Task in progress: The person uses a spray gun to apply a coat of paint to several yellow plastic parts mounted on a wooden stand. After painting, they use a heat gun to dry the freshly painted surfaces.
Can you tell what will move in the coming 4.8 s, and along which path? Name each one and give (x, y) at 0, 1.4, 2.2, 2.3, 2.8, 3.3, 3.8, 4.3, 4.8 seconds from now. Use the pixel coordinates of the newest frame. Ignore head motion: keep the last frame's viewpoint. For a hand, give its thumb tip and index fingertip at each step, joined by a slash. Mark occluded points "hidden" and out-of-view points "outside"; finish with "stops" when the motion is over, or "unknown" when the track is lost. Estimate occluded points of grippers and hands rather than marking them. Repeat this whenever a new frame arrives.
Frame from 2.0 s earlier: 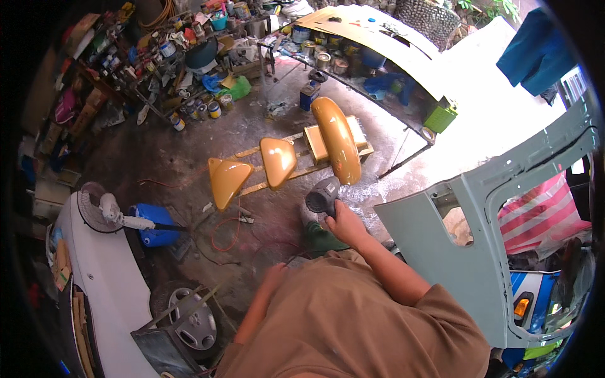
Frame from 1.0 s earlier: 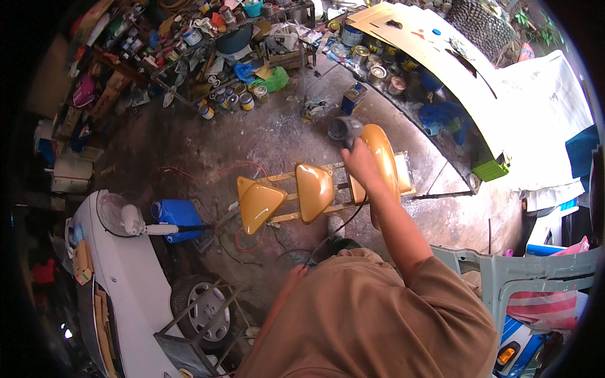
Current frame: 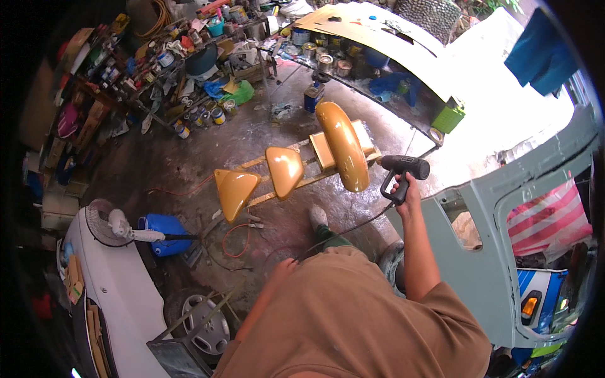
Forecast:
black corded heat gun: (405, 169) (380, 136) (320, 81) (315, 87) (330, 142) (370, 201) (317, 205) (326, 179) (313, 132)
left hand: (295, 263)/(294, 263) (291, 252)/(291, 251) (307, 229)/(307, 232) (306, 232)/(306, 234) (306, 257)/(307, 255) (288, 280)/(288, 276) (259, 293)/(256, 291) (262, 283)/(260, 281) (268, 263)/(268, 263)
right hand: (407, 172)/(398, 176) (382, 144)/(378, 149) (321, 88)/(324, 92) (317, 96)/(321, 100) (336, 159)/(341, 157) (366, 218)/(369, 216) (322, 221)/(321, 217) (327, 193)/(327, 194) (314, 144)/(315, 147)

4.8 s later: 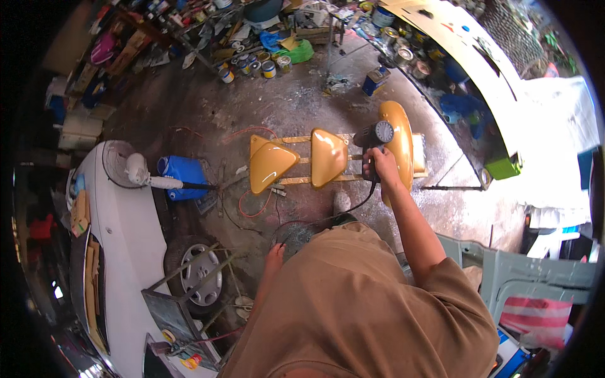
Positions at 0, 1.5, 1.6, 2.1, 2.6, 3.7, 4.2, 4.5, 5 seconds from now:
black corded heat gun: (374, 137) (293, 182) (291, 170) (341, 108) (367, 168) (320, 153) (304, 122) (275, 108) (293, 111)
left hand: (282, 248)/(282, 246) (290, 259)/(291, 255) (289, 259)/(290, 255) (293, 244)/(293, 242) (286, 251)/(287, 249) (281, 263)/(281, 260) (281, 264)/(281, 263) (276, 260)/(276, 259) (280, 259)/(279, 258)
right hand: (371, 151)/(370, 154) (304, 189)/(312, 188) (303, 178)/(310, 178) (346, 121)/(348, 122) (370, 185)/(371, 185) (330, 166)/(331, 164) (309, 129)/(308, 135) (276, 112)/(276, 120) (295, 120)/(296, 128)

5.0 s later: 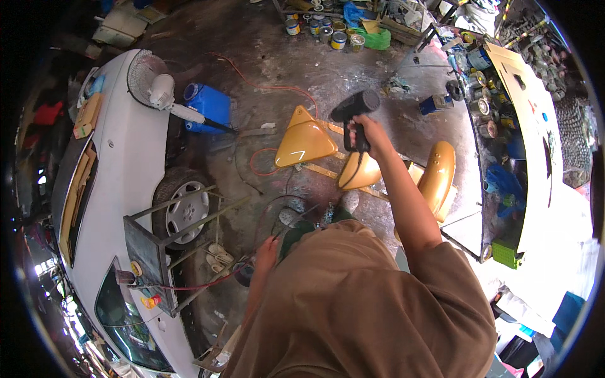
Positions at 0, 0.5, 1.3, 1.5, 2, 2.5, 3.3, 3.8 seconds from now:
black corded heat gun: (356, 108) (352, 172) (274, 202) (311, 185) (310, 167) (240, 170) (274, 71) (265, 98)
left hand: (275, 241)/(274, 238) (261, 247)/(262, 244) (255, 248)/(257, 245) (256, 245)/(258, 244) (256, 243)/(258, 240) (246, 241)/(247, 238) (239, 210)/(242, 210) (243, 219)/(246, 218)
right hand: (354, 118)/(351, 126) (350, 190)/(350, 189) (281, 222)/(285, 211) (312, 206)/(314, 201) (315, 189)/(317, 186) (248, 180)/(253, 176) (275, 74)/(279, 78) (271, 96)/(277, 99)

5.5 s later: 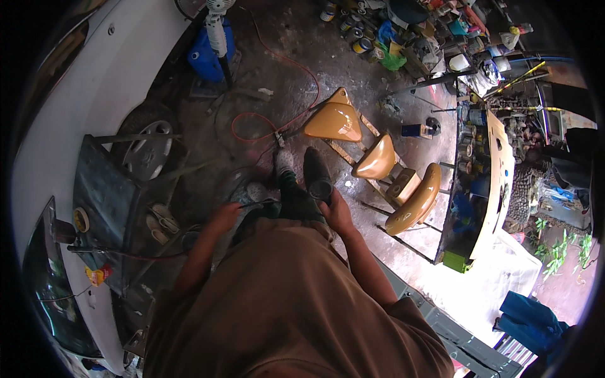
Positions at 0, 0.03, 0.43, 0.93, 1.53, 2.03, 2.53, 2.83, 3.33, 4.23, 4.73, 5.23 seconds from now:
black corded heat gun: (318, 177) (320, 176) (379, 173) (320, 169) (395, 148) (342, 121) (379, 87) (318, 90) (310, 72) (377, 87) (403, 147) (335, 173)
left hand: (239, 210)/(238, 209) (240, 210)/(240, 209) (251, 211)/(250, 210) (244, 209)/(244, 208) (252, 201)/(253, 199) (246, 193)/(247, 190) (258, 181)/(259, 178) (255, 183)/(256, 180) (257, 175)/(257, 174) (267, 174)/(267, 174) (260, 186)/(258, 186) (237, 198)/(235, 197)
right hand: (321, 202)/(328, 189) (323, 201)/(330, 189) (369, 189)/(370, 186) (323, 192)/(327, 185) (386, 162)/(386, 162) (350, 141)/(349, 140) (377, 104)/(378, 105) (331, 100)/(332, 102) (317, 71)/(322, 76) (390, 95)/(385, 100) (403, 157)/(399, 157) (332, 195)/(334, 190)

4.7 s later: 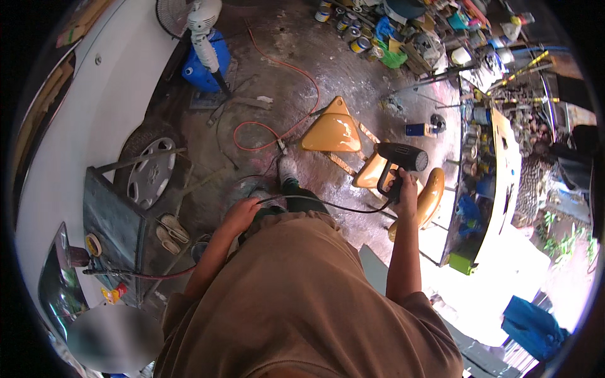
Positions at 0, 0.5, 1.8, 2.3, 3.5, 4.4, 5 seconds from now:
black corded heat gun: (402, 159) (333, 189) (333, 210) (363, 183) (425, 194) (380, 229) (373, 259)
left hand: (260, 206)/(258, 205) (239, 216)/(237, 215) (247, 229)/(245, 229) (277, 225)/(274, 224) (285, 216)/(281, 217) (245, 232)/(244, 228) (259, 230)/(257, 227)
right hand: (402, 170)/(398, 169) (330, 212)/(333, 206) (331, 237)/(340, 223) (365, 211)/(375, 198) (417, 205)/(416, 204) (365, 240)/(368, 237) (356, 266)/(366, 262)

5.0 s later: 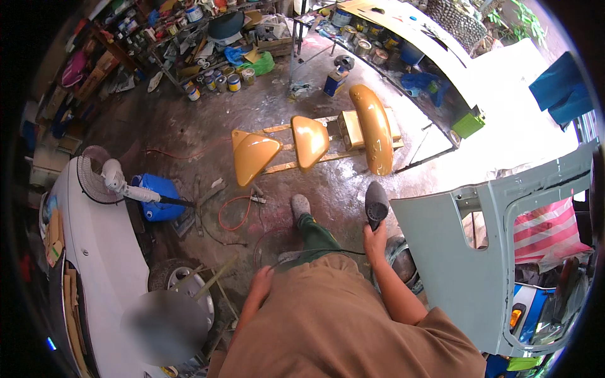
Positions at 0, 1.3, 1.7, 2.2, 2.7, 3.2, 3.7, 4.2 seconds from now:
black corded heat gun: (376, 205) (351, 82) (400, 120) (434, 189) (420, 117) (412, 89) (408, 68) (425, 91)
left hand: (271, 271)/(271, 270) (283, 230)/(284, 235) (298, 238)/(299, 237) (332, 251)/(333, 248) (354, 228)/(353, 226) (373, 214)/(372, 211) (374, 210)/(373, 206) (364, 219)/(363, 216)
right hand: (367, 225)/(375, 214) (347, 98)/(356, 92) (398, 135)/(399, 137) (440, 203)/(441, 202) (436, 131)/(433, 132) (429, 98)/(426, 101) (422, 76)/(419, 81) (435, 99)/(430, 103)

